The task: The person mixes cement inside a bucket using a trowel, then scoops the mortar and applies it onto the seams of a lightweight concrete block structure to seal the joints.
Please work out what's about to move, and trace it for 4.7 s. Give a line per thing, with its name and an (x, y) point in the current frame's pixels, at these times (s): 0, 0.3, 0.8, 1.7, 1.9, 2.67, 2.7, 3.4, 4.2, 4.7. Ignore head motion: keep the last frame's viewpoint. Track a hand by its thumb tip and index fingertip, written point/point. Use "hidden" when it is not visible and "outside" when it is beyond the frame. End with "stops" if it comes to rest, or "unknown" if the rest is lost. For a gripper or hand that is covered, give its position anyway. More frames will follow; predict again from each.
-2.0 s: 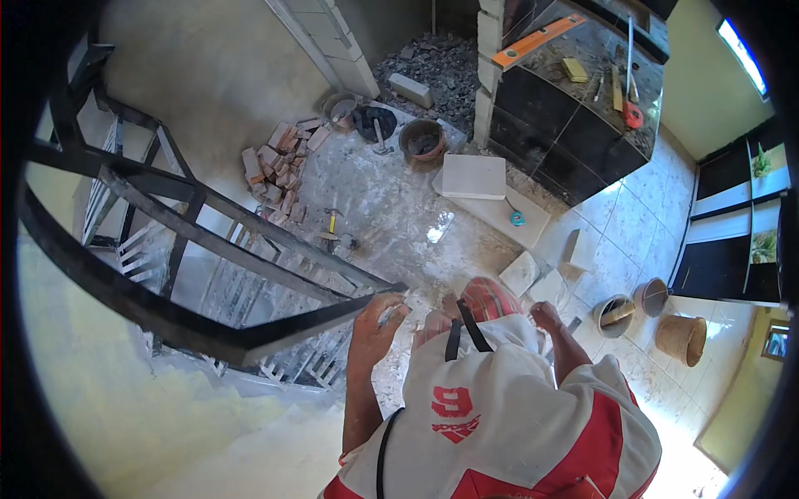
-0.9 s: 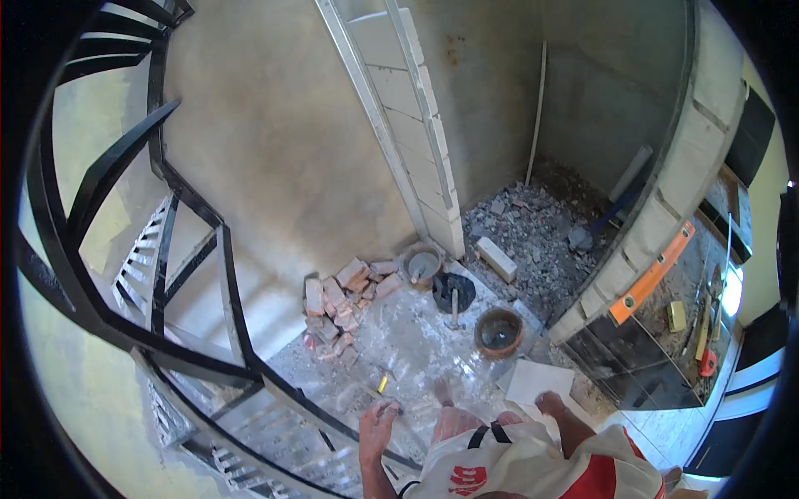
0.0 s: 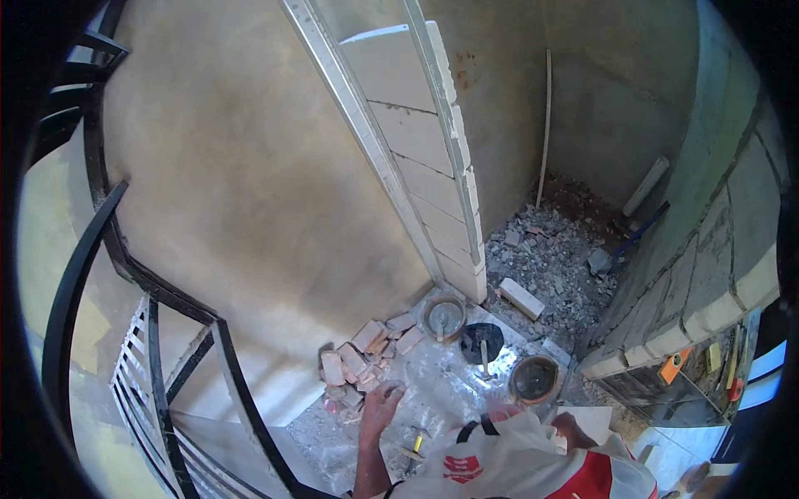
left hand: (403, 390)/(401, 387) (392, 376)/(391, 375) (366, 336)/(368, 336) (386, 311)/(388, 311) (389, 298)/(393, 291) (423, 332)/(427, 326) (424, 334)/(428, 328) (427, 325)/(428, 323) (384, 365)/(385, 371) (423, 387)/(424, 382)
right hand: (558, 433)/(558, 431) (545, 369)/(548, 369) (535, 408)/(538, 408) (495, 420)/(493, 422) (499, 427)/(498, 430) (529, 428)/(528, 430) (529, 430)/(527, 432) (521, 424)/(520, 426) (532, 415)/(537, 424) (541, 412)/(541, 416)

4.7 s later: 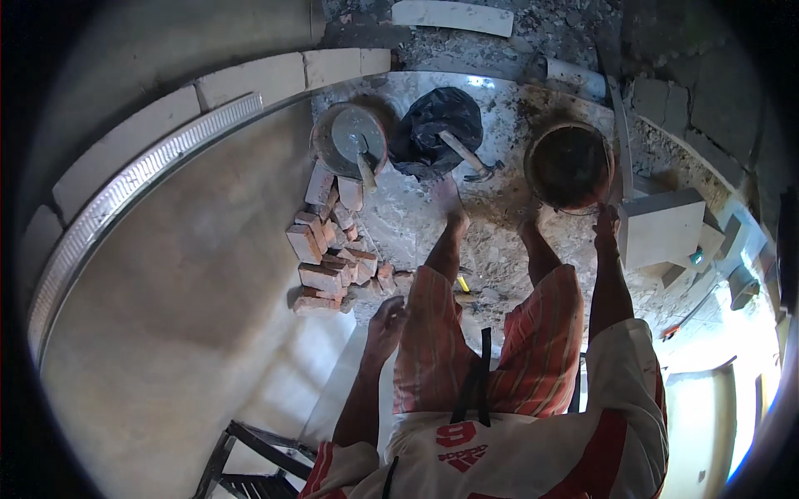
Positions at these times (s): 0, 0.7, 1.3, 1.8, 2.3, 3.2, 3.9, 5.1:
pointed trowel: (363, 162) (363, 162) (342, 197) (346, 203) (349, 180) (558, 208) (559, 184) (557, 191)
left hand: (405, 314)/(400, 301) (354, 189)/(358, 194) (351, 244)/(356, 245) (388, 299)/(382, 283) (360, 299)/(357, 285) (473, 153)/(462, 137) (516, 171)/(515, 178) (526, 171)/(520, 168)
right hand: (599, 204)/(600, 203) (602, 243)/(612, 237) (356, 229)/(373, 224) (360, 225)/(364, 205) (353, 213)/(359, 197) (540, 254)/(555, 237) (559, 214)/(562, 205) (542, 214)/(548, 204)

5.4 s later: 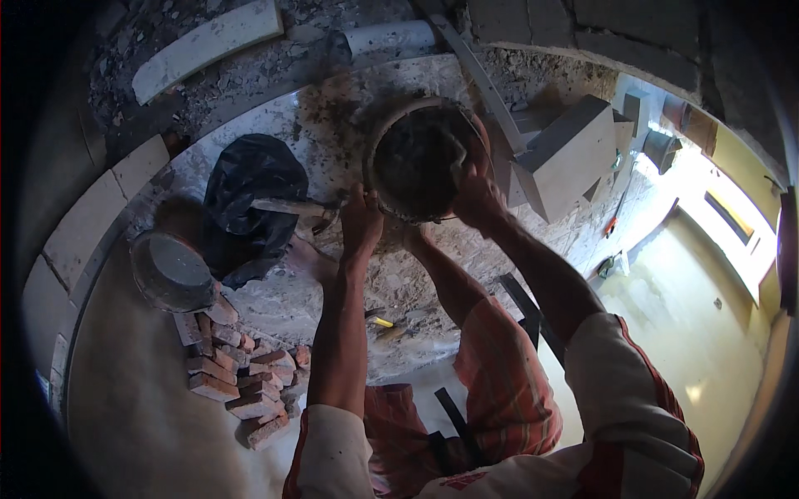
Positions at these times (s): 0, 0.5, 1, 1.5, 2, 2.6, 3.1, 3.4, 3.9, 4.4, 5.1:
pointed trowel: (457, 160) (438, 183) (444, 192) (446, 178) (420, 191) (447, 180) (438, 190) (436, 209) (423, 198) (459, 216) (419, 194)
left hand: (372, 192)/(366, 191) (372, 191)/(365, 185) (373, 190)/(366, 186) (378, 193)/(370, 187) (377, 194)/(369, 193) (382, 196)/(374, 193) (386, 194)/(376, 190) (387, 195)/(375, 187) (384, 192)/(376, 188) (377, 196)/(366, 190) (385, 211)/(371, 197)
right hand: (448, 197)/(455, 178) (453, 219)/(451, 197) (457, 224)/(454, 204) (436, 207)/(439, 191) (421, 227)/(423, 206) (438, 214)/(440, 197) (432, 198)/(433, 207) (415, 225)/(425, 217) (422, 211)/(423, 202) (444, 238)/(455, 227) (418, 196)/(417, 204)

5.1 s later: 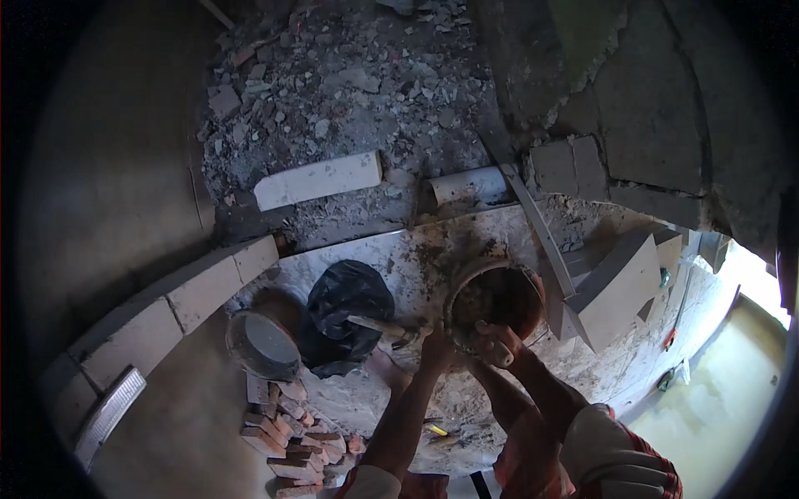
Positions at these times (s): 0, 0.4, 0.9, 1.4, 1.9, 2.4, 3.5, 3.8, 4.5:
pointed trowel: (481, 327) (494, 320) (500, 318) (497, 332) (504, 321) (484, 329) (513, 315) (500, 309) (512, 326)
right hand: (480, 329)/(478, 336) (494, 333)/(489, 337) (504, 354)/(506, 334) (507, 353)/(509, 335) (497, 342)/(501, 335) (486, 338)/(484, 343) (520, 345)/(523, 325) (502, 336)/(501, 318) (520, 358)/(518, 339)

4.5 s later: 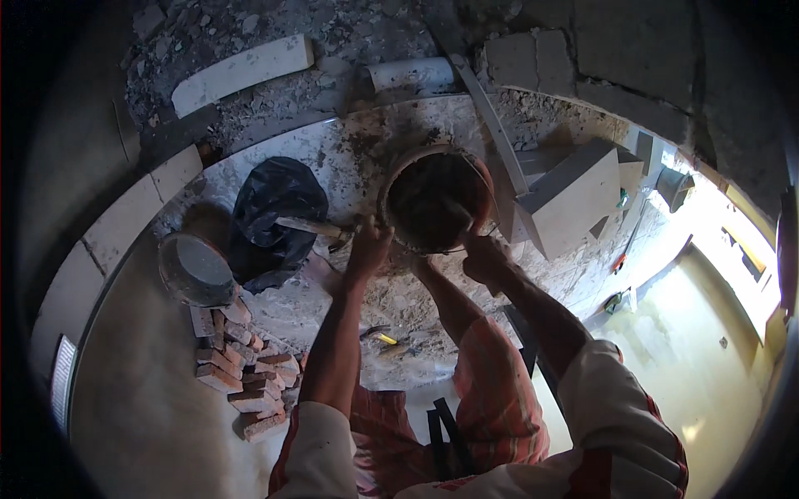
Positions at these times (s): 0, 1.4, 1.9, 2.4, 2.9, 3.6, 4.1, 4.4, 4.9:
orange mortar bucket: (437, 200) (368, 289) (340, 328) (324, 461) outside outside hidden hidden hidden
pointed trowel: (464, 225) (510, 344) outside (563, 491) (607, 353) (615, 329) (660, 230) hidden outside
left hand: (393, 225)/(378, 214) (324, 365)/(305, 339) (280, 428)/(256, 396) outside/(273, 491) outside outside outside unknown
right hand: (474, 260)/(471, 240) (530, 394)/(531, 368) outside (564, 497)/(584, 471) (593, 390)/(603, 376) (602, 378)/(611, 358) (635, 339)/(649, 298) (745, 177)/(731, 124) outside

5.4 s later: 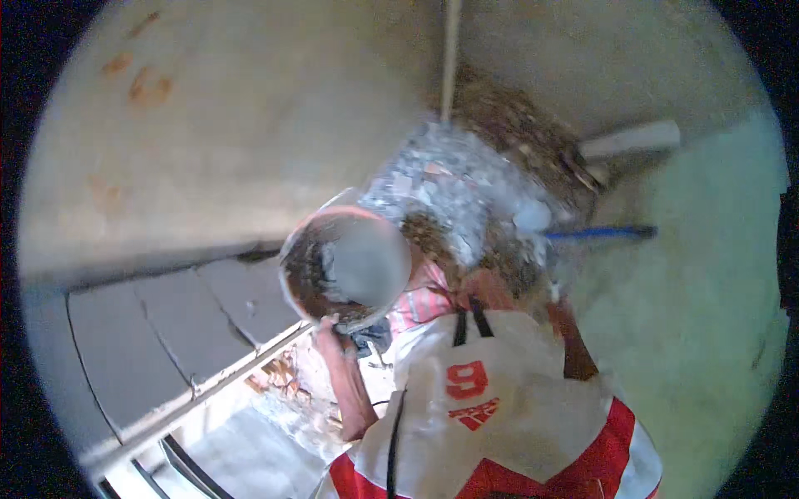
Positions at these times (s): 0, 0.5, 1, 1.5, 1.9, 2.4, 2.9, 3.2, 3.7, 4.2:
orange mortar bucket: (346, 267) (349, 249) (334, 239) (351, 241) (368, 229) (372, 230) (363, 203) (363, 198) (352, 186) (362, 205)
pointed trowel: (553, 281) (517, 191) (438, 145) (402, 117) (383, 133) (381, 123) (347, 147) (369, 173) (388, 188) (359, 187)
left hand: (336, 316)/(331, 308) (345, 292)/(344, 289) (342, 282)/(339, 281) (379, 274)/(375, 276) (399, 259)/(397, 262) (408, 260)/(406, 263) (398, 235)/(395, 238) (396, 230)/(397, 231) (385, 218)/(381, 219) (398, 239)/(391, 241)
right hand: (544, 305)/(552, 299) (525, 206)/(525, 200) (461, 161)/(461, 152) (422, 121)/(411, 116) (413, 127)/(392, 120) (399, 123)/(385, 120) (383, 117)/(366, 122) (399, 149)/(385, 150) (407, 165)/(402, 170) (388, 137)/(394, 148)

